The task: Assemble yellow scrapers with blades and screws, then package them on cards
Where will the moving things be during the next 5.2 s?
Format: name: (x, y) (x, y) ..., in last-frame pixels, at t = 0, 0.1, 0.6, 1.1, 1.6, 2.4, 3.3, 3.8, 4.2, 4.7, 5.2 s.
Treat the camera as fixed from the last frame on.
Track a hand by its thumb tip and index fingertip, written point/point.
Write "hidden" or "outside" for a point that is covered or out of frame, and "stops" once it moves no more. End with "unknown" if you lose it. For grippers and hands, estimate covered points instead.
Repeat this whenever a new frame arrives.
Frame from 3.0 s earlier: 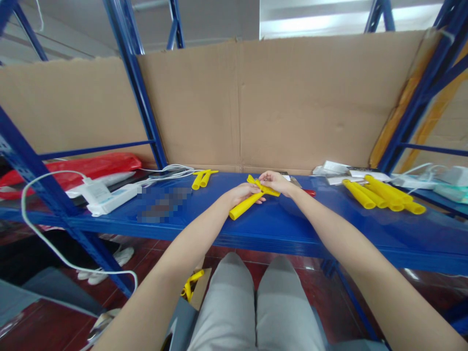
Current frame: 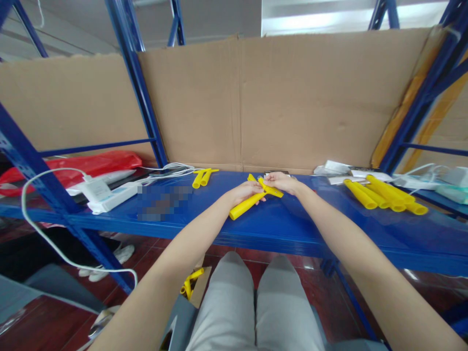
red-handled screwdriver: (311, 192) (311, 192) (311, 192) (311, 192) (296, 191) (298, 177) (299, 176) (299, 177) stops
left hand: (264, 192)/(267, 189) (264, 191)/(267, 189) (265, 190)/(266, 187) (259, 185)/(260, 180) (254, 184)/(255, 178) stops
right hand: (258, 185)/(265, 184) (258, 184)/(264, 184) (259, 183)/(262, 184) (276, 167)/(278, 169) (287, 185)/(290, 186) (292, 180)/(293, 180) (294, 180)/(296, 178) (295, 181)/(296, 178) (294, 181)/(296, 180) stops

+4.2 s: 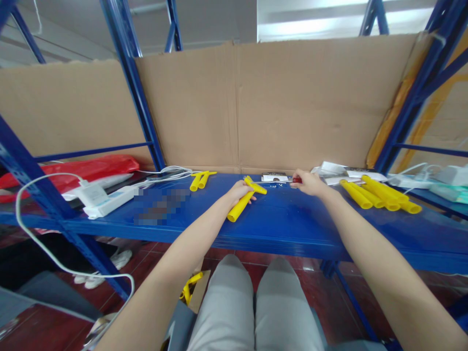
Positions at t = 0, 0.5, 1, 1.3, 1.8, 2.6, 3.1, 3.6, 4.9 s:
right hand: (291, 183)/(293, 181) (291, 185)/(292, 184) (291, 186)/(293, 184) (291, 186)/(294, 185) (291, 187)/(295, 188) (282, 183)/(292, 188) (289, 189)/(298, 191) stops

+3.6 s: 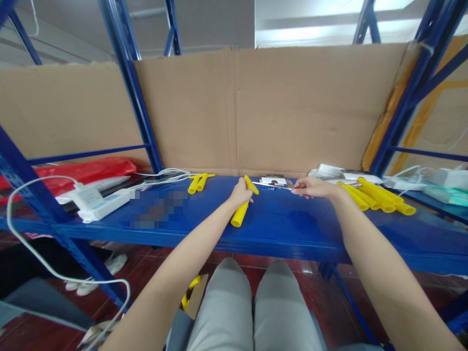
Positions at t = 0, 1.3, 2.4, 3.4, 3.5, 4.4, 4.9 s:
yellow T-shaped scraper: (242, 208) (241, 207) (235, 205) (230, 201) stops
red-handled screwdriver: (297, 190) (297, 190) (293, 186) (284, 183) stops
left hand: (251, 192)/(249, 183) (250, 192)/(249, 183) (245, 190)/(245, 183) (238, 189)/(238, 181) stops
right hand: (286, 192)/(295, 194) (288, 194)/(296, 193) (284, 193)/(292, 191) (283, 185)/(282, 183) stops

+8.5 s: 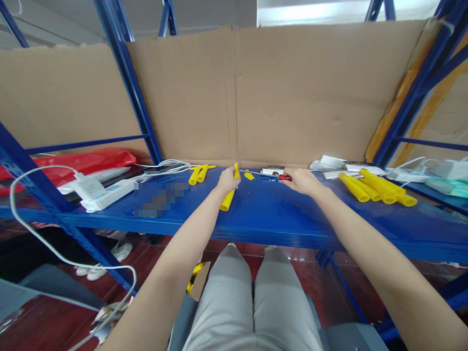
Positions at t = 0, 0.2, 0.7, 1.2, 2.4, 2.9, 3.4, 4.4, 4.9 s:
left hand: (237, 180)/(239, 175) (237, 180)/(239, 175) (237, 180)/(240, 176) (237, 180)/(240, 176) (237, 180)/(239, 175) (237, 180)/(239, 175) (238, 180)/(241, 175) (242, 181)/(243, 175) (246, 185)/(245, 176)
right hand: (281, 179)/(282, 178) (280, 179)/(281, 178) (282, 179)/(282, 179) (281, 181)/(281, 181) (280, 180)/(282, 180) (283, 177)/(282, 176) (284, 177)/(283, 175) (284, 182)/(286, 181) (288, 186)/(291, 185)

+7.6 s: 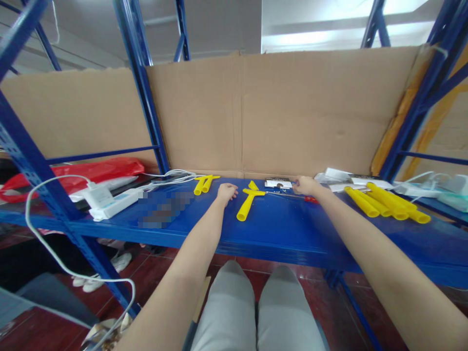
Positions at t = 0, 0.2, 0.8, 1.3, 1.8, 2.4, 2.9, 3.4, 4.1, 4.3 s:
black and white packaging card: (279, 183) (279, 183) (276, 183) (278, 179) (279, 168) (289, 162) (292, 162) (289, 156) (287, 160) (285, 161)
left hand: (235, 188)/(238, 188) (235, 188)/(238, 188) (237, 188)/(240, 188) (237, 188)/(241, 189) (237, 188)/(240, 188) (240, 186)/(243, 186) (243, 187)/(247, 189) (253, 191)/(242, 200) (256, 199)/(244, 204) (252, 199)/(245, 204)
right hand: (294, 186)/(292, 184) (288, 183)/(291, 182) (278, 185)/(287, 182) (282, 180)/(290, 178) (282, 172)/(289, 172) (292, 167)/(298, 164) (292, 167)/(302, 165) (297, 166)/(295, 165) stops

